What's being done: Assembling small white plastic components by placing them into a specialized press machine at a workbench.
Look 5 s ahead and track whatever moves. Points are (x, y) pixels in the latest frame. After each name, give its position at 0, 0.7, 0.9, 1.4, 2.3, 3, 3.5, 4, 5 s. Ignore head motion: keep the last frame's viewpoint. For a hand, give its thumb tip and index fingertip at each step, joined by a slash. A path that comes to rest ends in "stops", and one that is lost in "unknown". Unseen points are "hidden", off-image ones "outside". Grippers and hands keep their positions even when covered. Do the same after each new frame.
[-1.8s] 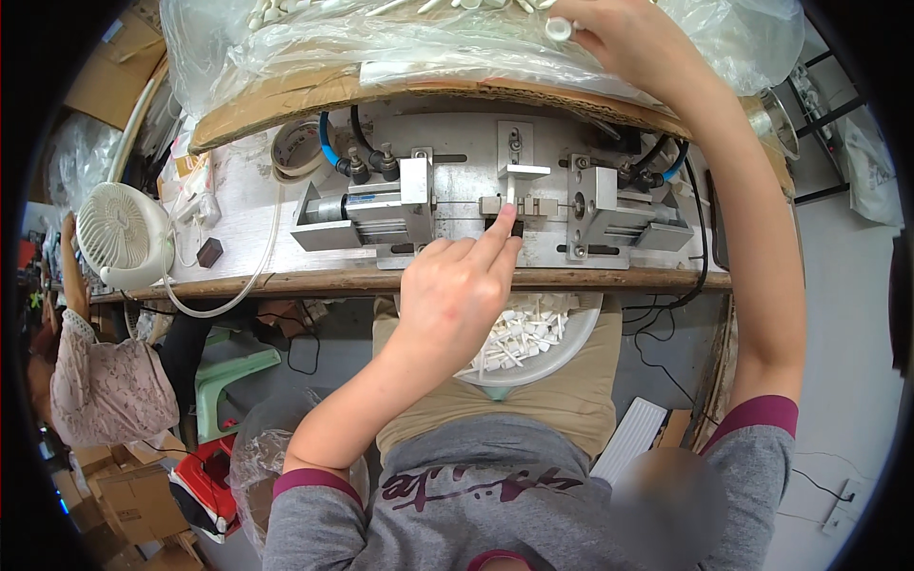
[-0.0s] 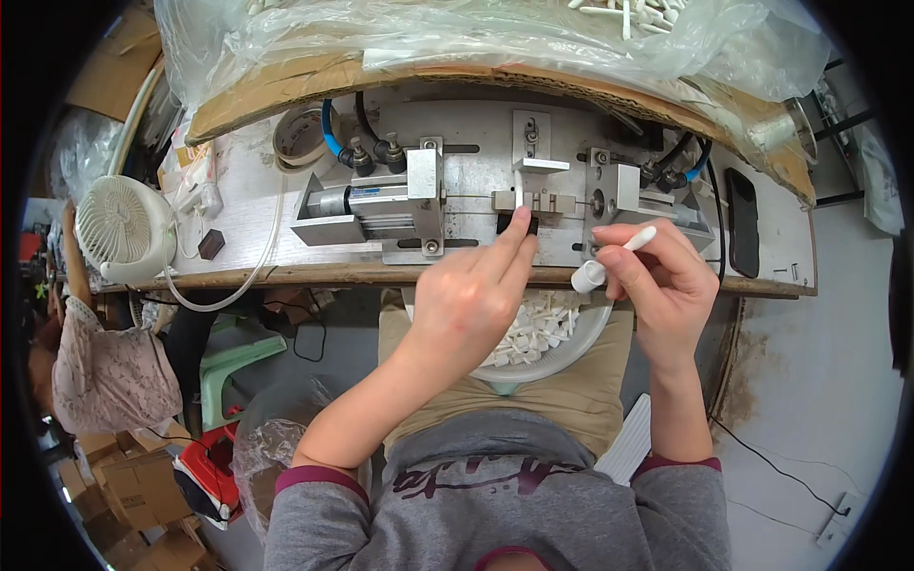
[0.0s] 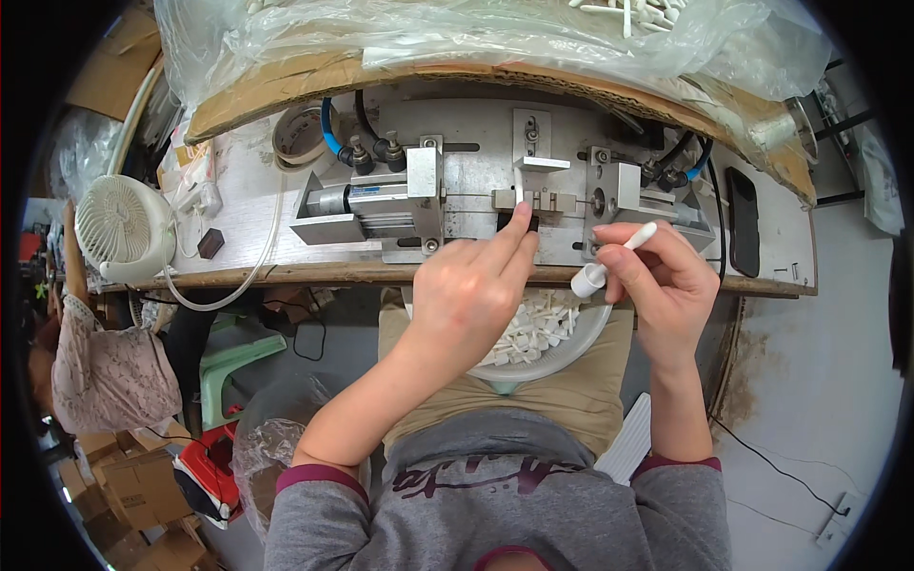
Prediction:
white plastic applicator cap: (613, 260) (498, 185) (528, 236) (551, 247) (533, 205) (513, 213) (515, 202) (501, 270) hidden
white plastic applicator cap: hidden hidden hidden hidden (511, 14) (574, 18) (650, 109) (524, 237) hidden
left hand: (518, 275)/(524, 242) (512, 267)/(511, 218) (522, 305)/(527, 265) (535, 306)/(544, 273) (522, 271)/(530, 244) (504, 277)/(513, 245) (513, 270)/(517, 242) (562, 9)/(524, 4) (502, 286)/(513, 249)
right hand: (597, 251)/(596, 236) outside/(587, 19) outside (554, 13)/outside (545, 32)/(551, 9) (568, 28)/(566, 11) (632, 174)/(656, 109) (533, 289)/(536, 264) (620, 44)/(655, 41)

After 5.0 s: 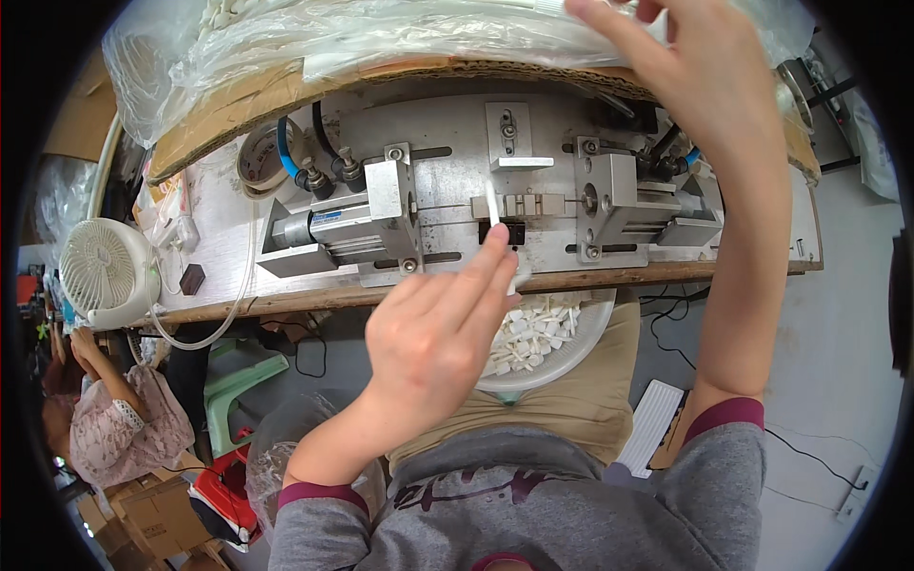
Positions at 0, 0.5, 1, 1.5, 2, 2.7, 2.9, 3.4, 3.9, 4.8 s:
white plastic applicator cap: hidden (569, 21) (524, 236) (495, 224) (489, 274) hidden hidden hidden hidden hidden
white plastic applicator cap: hidden hidden hidden hidden (459, 95) (499, 213) (503, 213) (503, 209) (504, 206) hidden
left hand: (493, 301)/(501, 261) (495, 287)/(500, 253) (485, 88)/(474, 37) (538, 7)/(495, 17) (482, 136)/(477, 58) (494, 279)/(517, 243) (493, 286)/(523, 249) (497, 285)/(517, 244) (500, 285)/(512, 248) outside
right hand: (599, 16)/(639, 10) (586, 27)/(605, 13) (541, 291)/(538, 257) (510, 280)/(512, 263) (641, 81)/(652, 45) (556, 5)/(573, 7) outside outside outside (526, 274)/(529, 271)

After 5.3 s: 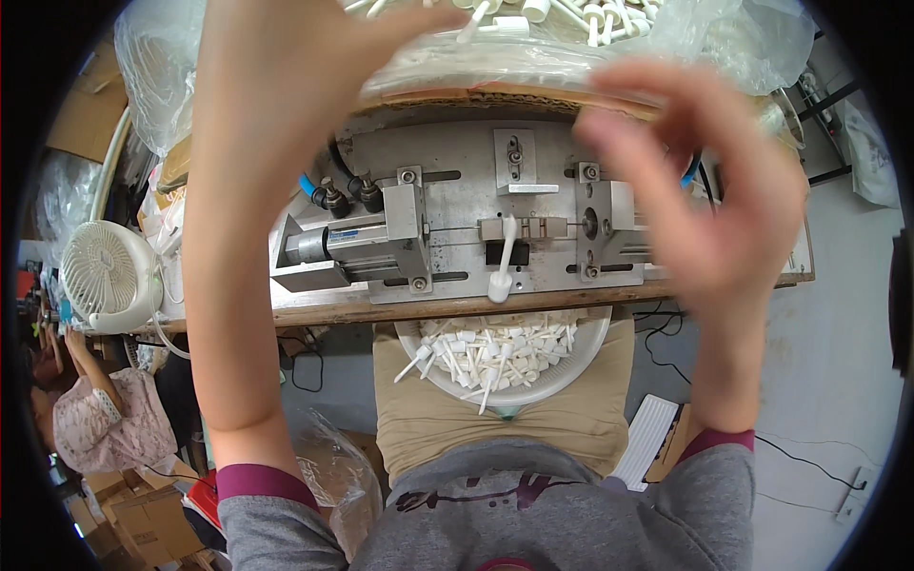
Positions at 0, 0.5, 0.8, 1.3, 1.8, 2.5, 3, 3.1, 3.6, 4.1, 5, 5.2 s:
white plastic applicator cap: hidden (506, 241) (508, 222) (507, 234) hidden hidden hidden hidden hidden hidden hidden hidden
white plastic applicator cap: hidden hidden hidden (558, 236) (503, 236) hidden hidden hidden hidden hidden hidden hidden
white plastic applicator cap: hidden hidden hidden hidden hidden (471, 173) (509, 225) (508, 224) (505, 219) hidden hidden hidden
white plastic applicator cap: hidden hidden hidden hidden hidden hidden hidden hidden (599, 64) (497, 218) hidden hidden
left hand: outside (500, 305)/(509, 268) (489, 297)/(506, 260) (450, 142)/(453, 63) (485, 32)/(477, 3) (473, 253)/(492, 192) (502, 301)/(510, 267) (500, 299)/(509, 267) (514, 299)/(524, 256) (513, 16)/(474, 18) (500, 291)/(504, 257) (499, 291)/(505, 259)
right hand: (603, 139)/(605, 89) (533, 26)/(544, 17) (522, 20)/outside (563, 297)/(565, 257) (524, 289)/(526, 283) (543, 252)/(557, 207) outside/(567, 2) outside (581, 88)/(583, 40) (511, 283)/(507, 254) (464, 11)/outside (468, 11)/outside

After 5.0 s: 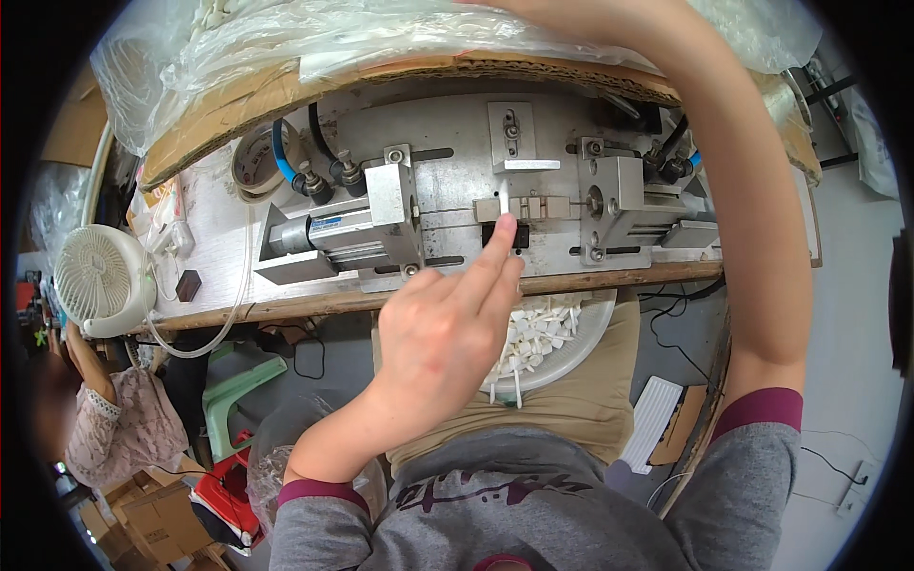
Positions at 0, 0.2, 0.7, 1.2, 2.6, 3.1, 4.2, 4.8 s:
white plastic applicator cap: (506, 216) (510, 215) (506, 250) hidden hidden hidden hidden hidden
white plastic applicator cap: hidden hidden hidden outside (507, 234) (509, 233) hidden hidden
white plastic applicator cap: hidden hidden hidden hidden hidden (471, 16) (492, 209) hidden
white plastic applicator cap: hidden hidden hidden hidden hidden hidden (490, 99) (499, 215)
left hand: (508, 295)/(512, 263) (506, 293)/(513, 263) (450, 112)/(461, 58) (420, 39)/outside outside (469, 54)/(469, 13) (500, 281)/(474, 156) (500, 290)/(509, 256)
right hand: (467, 1)/outside (472, 2)/outside outside outside (526, 294)/(523, 270) (534, 252)/(535, 211) (588, 99)/(560, 68) (594, 4)/outside

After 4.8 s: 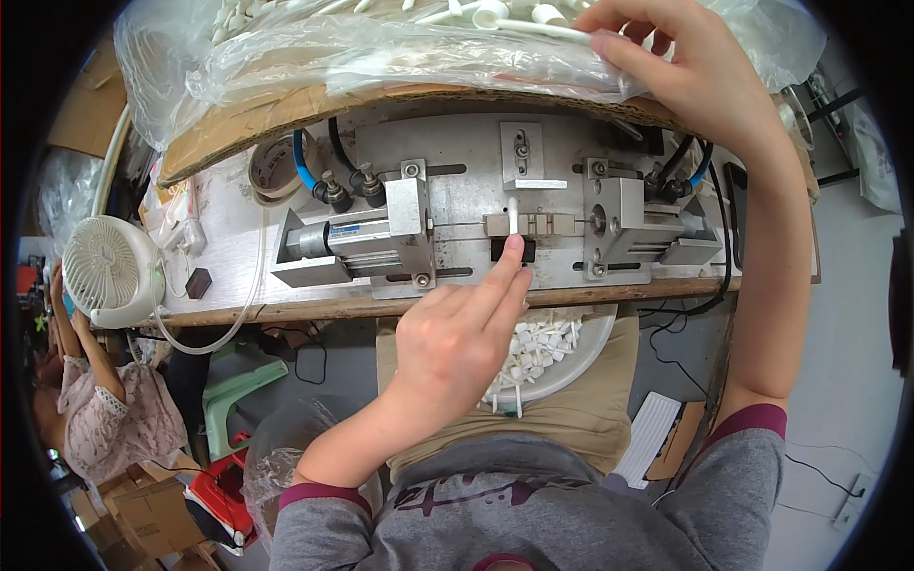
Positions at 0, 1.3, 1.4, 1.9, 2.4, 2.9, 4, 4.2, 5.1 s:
white plastic applicator cap: (554, 31) (515, 247) (515, 248) hidden hidden hidden hidden hidden hidden
white plastic applicator cap: hidden hidden hidden (525, 255) (520, 232) (501, 293) hidden hidden hidden
white plastic applicator cap: hidden hidden hidden hidden (578, 44) (533, 263) hidden hidden hidden
white plastic applicator cap: hidden hidden hidden hidden hidden hidden (462, 248) (459, 250) (523, 243)
left hand: (512, 305)/(522, 275) outside outside (510, 322)/(526, 282) (518, 307)/(523, 274) (486, 30)/outside (450, 285)/(445, 203) (432, 293)/(420, 198) (506, 311)/(524, 271)
right hand: (611, 49)/(602, 35) (525, 310)/(526, 283) (526, 311)/(527, 280) outside (564, 56)/(570, 43) (546, 316)/(544, 287) (566, 11)/(590, 2) (561, 12)/outside (660, 248)/(653, 175)

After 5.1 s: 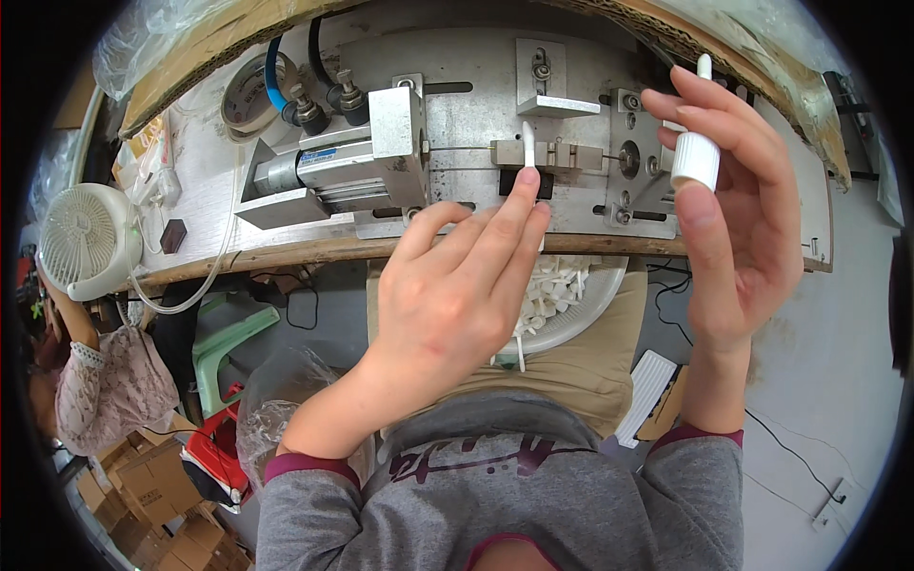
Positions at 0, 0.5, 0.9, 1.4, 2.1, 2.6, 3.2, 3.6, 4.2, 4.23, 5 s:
white plastic applicator cap: (530, 171) (527, 153) hidden hidden hidden hidden hidden hidden hidden hidden hidden
white plastic applicator cap: (698, 131) (627, 178) (526, 186) (529, 172) hidden hidden hidden hidden hidden hidden hidden
heap of white plastic parts: (551, 293) (551, 293) (551, 293) (551, 293) (551, 293) (551, 293) (551, 293) (501, 298) (498, 293) (499, 293) (510, 303)
left hand: (508, 250)/(531, 203) (509, 239)/(528, 196) (491, 352)/(508, 325) (507, 320)/(508, 302) (502, 206)/(517, 180) (490, 201)/(504, 174) (463, 253)/(471, 233) (433, 309)/(413, 271) (466, 268)/(461, 248) (464, 266)/(454, 249) (423, 274)/(387, 241)
right hand: (702, 183)/(695, 97) (599, 252)/(612, 190) (537, 245)/(537, 212) (548, 250)/(559, 220) (548, 206)/(543, 173) (542, 203)/(540, 184) (558, 270)/(546, 248) (498, 339)/(463, 328) (507, 270)/(476, 242) (505, 264)/(477, 237) (545, 451)/(557, 441)

